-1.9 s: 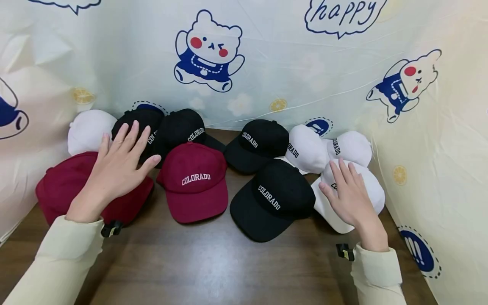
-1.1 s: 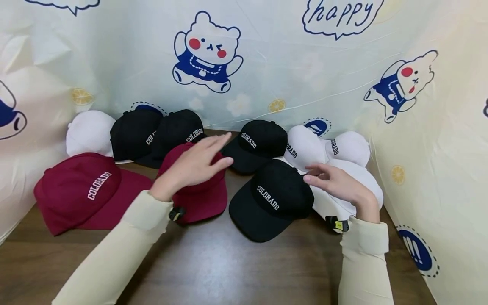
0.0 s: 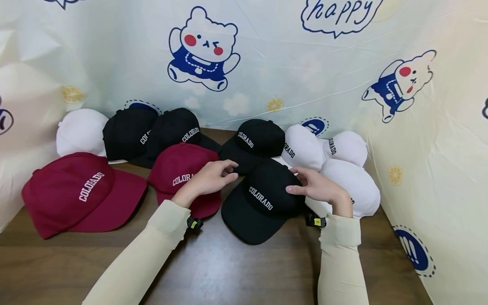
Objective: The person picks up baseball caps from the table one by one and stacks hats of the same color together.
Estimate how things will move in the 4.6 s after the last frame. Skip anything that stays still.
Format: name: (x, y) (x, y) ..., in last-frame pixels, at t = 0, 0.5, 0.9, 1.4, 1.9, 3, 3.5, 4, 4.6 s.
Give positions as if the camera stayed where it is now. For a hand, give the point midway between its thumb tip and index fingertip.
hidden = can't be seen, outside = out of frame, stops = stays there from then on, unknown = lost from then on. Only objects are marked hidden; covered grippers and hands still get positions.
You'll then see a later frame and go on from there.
black COLORADO baseball cap: (264, 200) (258, 204) (252, 202) (243, 202) (240, 201) (237, 194) stops
left hand: (230, 170) (222, 174) (218, 171) (225, 160) (223, 168) (215, 163) (216, 160) (212, 151) (213, 142)
right hand: (281, 180) (273, 176) (264, 171) (252, 169) (248, 168) (249, 164) (251, 165) (268, 152) (275, 131)

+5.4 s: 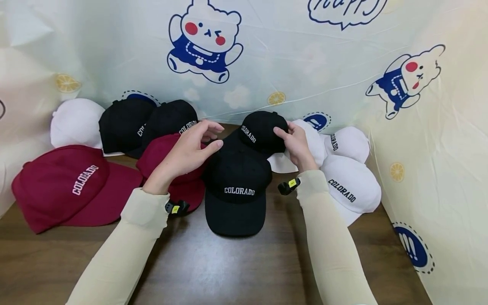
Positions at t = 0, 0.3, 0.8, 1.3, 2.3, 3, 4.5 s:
black COLORADO baseball cap: (257, 134) (262, 131) (270, 113) (265, 135) (245, 190) (243, 195) (240, 190)
left hand: (214, 137) (213, 136) (210, 134) (205, 131) (226, 153) (223, 161) (221, 156)
right hand: (268, 124) (271, 118) (285, 104) (289, 119) (268, 164) (268, 167) (258, 164)

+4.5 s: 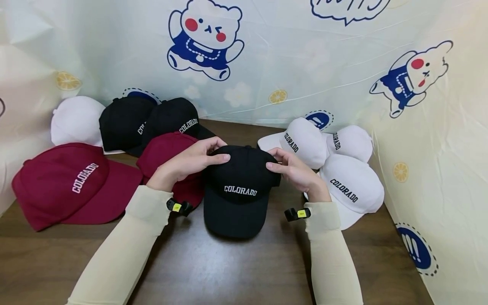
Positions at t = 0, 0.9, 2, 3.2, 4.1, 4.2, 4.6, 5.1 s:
black COLORADO baseball cap: (176, 119) (176, 119) (176, 119) (176, 119) (176, 119) (180, 121) (179, 122) (165, 115)
left hand: (221, 154) (219, 152) (216, 148) (145, 115) (144, 126) (144, 126) (147, 123) (143, 114)
right hand: (258, 163) (257, 161) (259, 159) (255, 151) (233, 161) stops

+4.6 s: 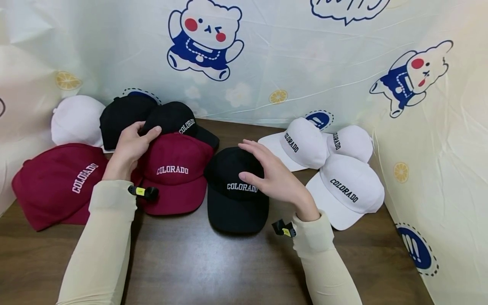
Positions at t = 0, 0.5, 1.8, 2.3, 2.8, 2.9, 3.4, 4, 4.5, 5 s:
black COLORADO baseball cap: (178, 122) (165, 116) (190, 115) (215, 144) (226, 168) (227, 170) (230, 179) (242, 181) (243, 185) (242, 188)
left hand: (147, 124) (142, 115) (156, 102) (182, 125) (199, 144) (200, 146) (200, 147) (212, 148) (214, 155) (214, 159)
right hand: (232, 160) (235, 158) (247, 149) (252, 144) (254, 140) (255, 140) (258, 154) (269, 159) (267, 165) (266, 169)

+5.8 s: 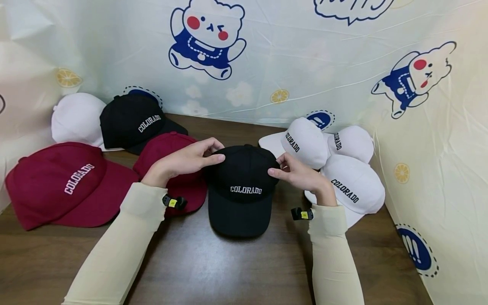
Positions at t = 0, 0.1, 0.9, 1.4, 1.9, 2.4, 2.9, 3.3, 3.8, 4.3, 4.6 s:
left hand: (216, 156) (217, 156) (218, 154) (214, 155) (213, 153) (209, 147) (174, 120) (133, 106) (107, 108) (100, 116) (102, 119)
right hand: (267, 170) (267, 170) (268, 171) (265, 171) (264, 171) (266, 168) (266, 149) (258, 146) (245, 151) (233, 158) (226, 163)

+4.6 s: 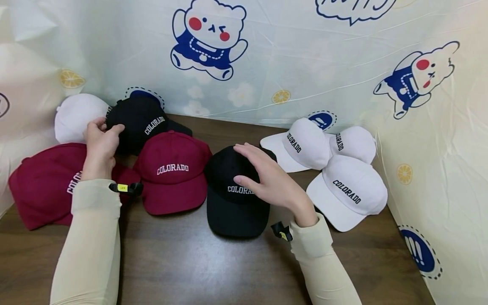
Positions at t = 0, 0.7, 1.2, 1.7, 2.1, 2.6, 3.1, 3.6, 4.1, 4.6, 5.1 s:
black COLORADO baseball cap: (143, 125) (147, 125) (133, 111) (115, 88) (138, 85) (197, 114) (224, 153) (237, 182) (241, 188) (243, 190) (243, 191)
left hand: (105, 120) (122, 120) (107, 105) (83, 81) (102, 78) (149, 99) (186, 131) (206, 152) (212, 153) (219, 150) (223, 151)
right hand: (228, 163) (226, 164) (231, 161) (239, 156) (248, 151) (258, 145) (261, 140) (258, 147) (261, 162) (264, 165) (265, 168)

